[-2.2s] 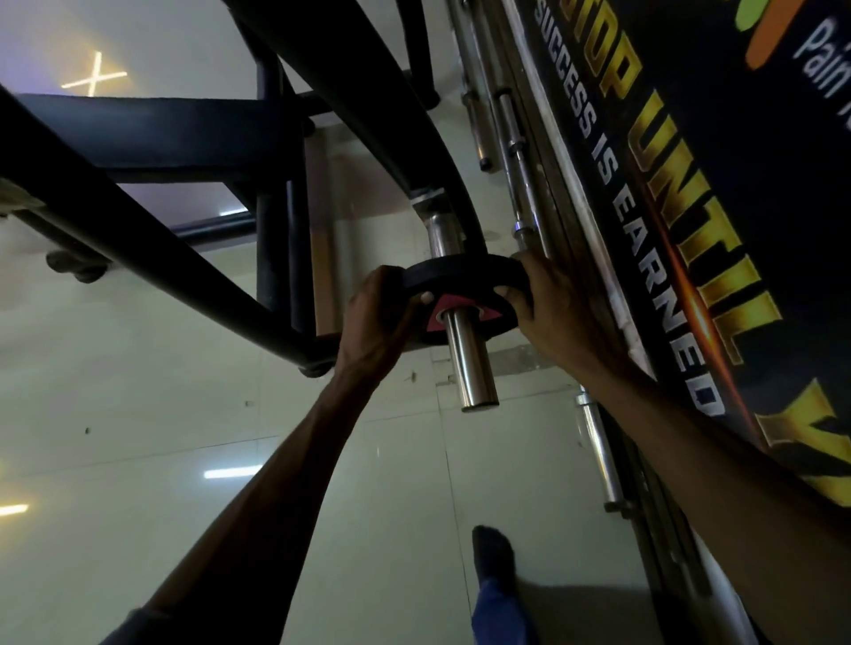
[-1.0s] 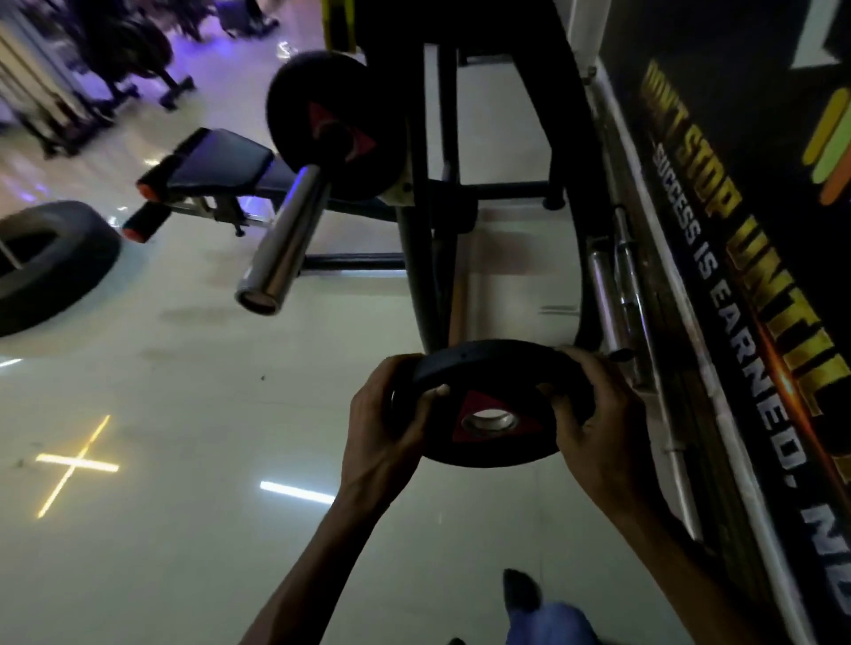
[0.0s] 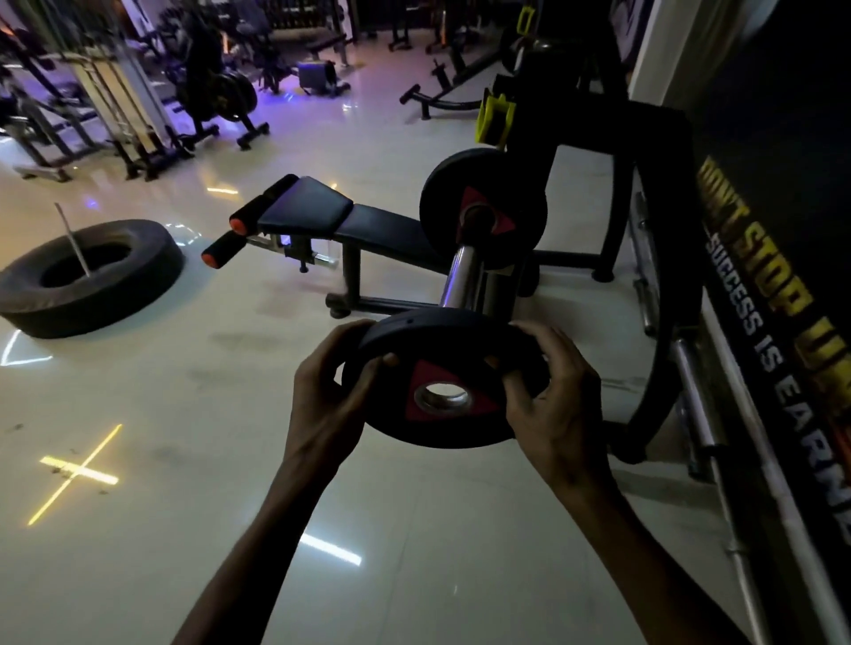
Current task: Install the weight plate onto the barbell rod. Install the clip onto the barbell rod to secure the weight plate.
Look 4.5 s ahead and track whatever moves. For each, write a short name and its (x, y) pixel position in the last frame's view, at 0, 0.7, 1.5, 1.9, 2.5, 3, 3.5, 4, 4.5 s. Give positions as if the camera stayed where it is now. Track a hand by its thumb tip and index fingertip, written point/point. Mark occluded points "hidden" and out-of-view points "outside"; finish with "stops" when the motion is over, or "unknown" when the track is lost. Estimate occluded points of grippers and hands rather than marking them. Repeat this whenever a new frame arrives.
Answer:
black weight plate with red triangle center: (444, 382) (443, 325) (469, 214) (477, 208) (481, 213) stops
yellow barbell clip: (496, 117) (496, 117) (496, 117) (496, 117) (486, 107) (453, 100) (419, 280) (432, 392) (438, 342)
left hand: (385, 356)/(383, 332) (413, 298)/(401, 250) (445, 219)/(430, 168) (448, 195)/(437, 160) (445, 202)/(438, 161) (423, 146)/(413, 131) (381, 279)/(392, 245) (397, 402)/(407, 369) (408, 350)/(414, 317)
right hand: (492, 349)/(509, 328) (463, 290)/(493, 255) (481, 183)/(502, 146) (482, 133)/(500, 124) (475, 105)/(497, 110) (458, 99)/(472, 106) (434, 274)/(445, 241) (451, 393)/(463, 348) (466, 358)/(477, 317)

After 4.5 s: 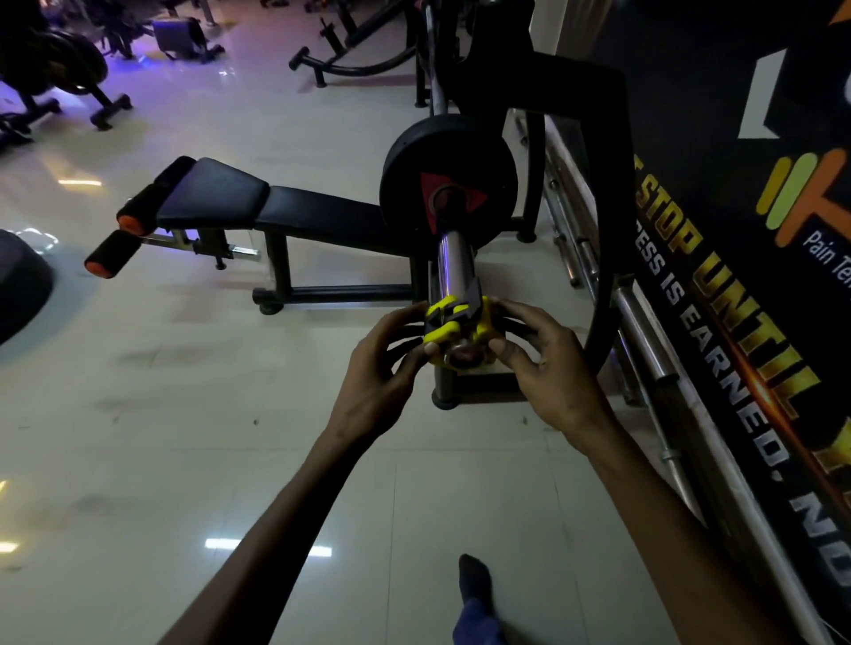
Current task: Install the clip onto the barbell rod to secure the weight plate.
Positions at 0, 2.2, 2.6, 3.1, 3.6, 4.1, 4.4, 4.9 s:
yellow barbell clip: (459, 330) (452, 193) (444, 196) (408, 213) hidden hidden hidden hidden
left hand: (427, 344)/(425, 307) (431, 222)/(426, 195) (414, 228)/(398, 191) (177, 345)/(159, 316) outside outside outside outside
right hand: (492, 341)/(494, 298) (469, 202)/(471, 185) (455, 214)/(457, 196) (242, 336)/(260, 291) (32, 332)/(41, 296) outside outside outside

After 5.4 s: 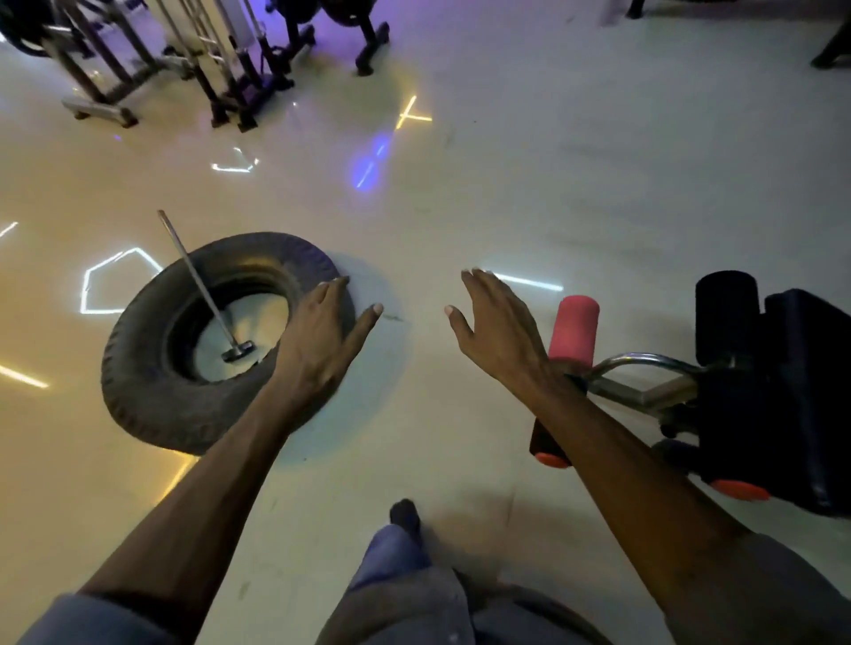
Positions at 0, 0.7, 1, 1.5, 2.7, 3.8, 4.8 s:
left hand: (377, 305)/(343, 278) (509, 52)/(500, 37) outside outside outside outside outside
right hand: (456, 308)/(470, 274) (559, 72)/(582, 61) (628, 2)/outside outside outside outside outside

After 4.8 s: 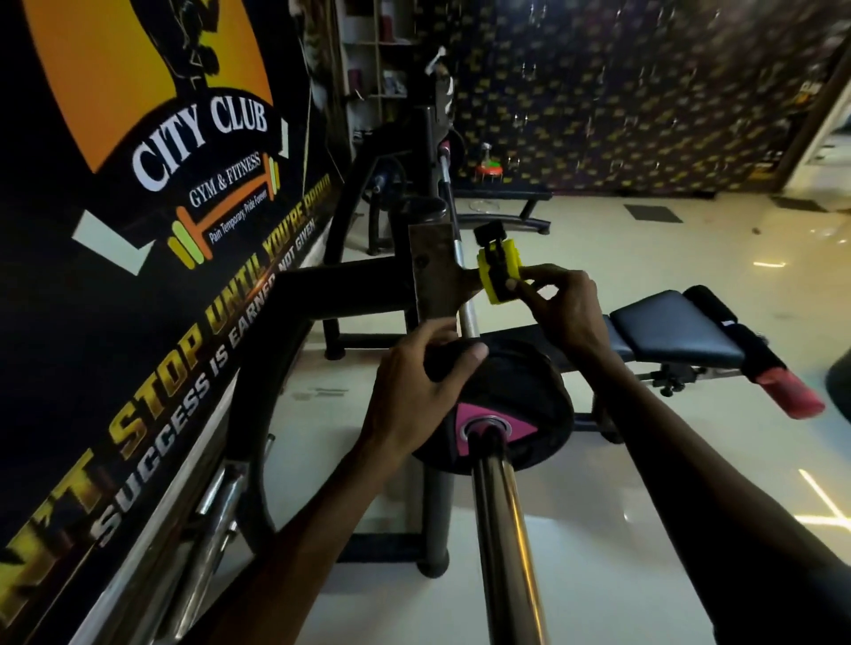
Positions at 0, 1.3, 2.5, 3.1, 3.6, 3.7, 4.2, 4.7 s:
yellow barbell clip: (499, 267) outside (496, 475) (484, 442) (489, 435) (487, 433) (483, 437) (490, 444)
left hand: (481, 351)/(462, 325) outside (479, 506)/(465, 476) (472, 457)/(460, 420) (468, 456)/(464, 416) (467, 457)/(459, 423) (468, 463)/(456, 437) (468, 459)/(442, 425)
right hand: (509, 284)/(513, 279) outside (543, 521)/(532, 484) (512, 458)/(496, 404) (514, 458)/(508, 426) (514, 456)/(506, 426) (507, 458)/(497, 429) (526, 457)/(511, 410)

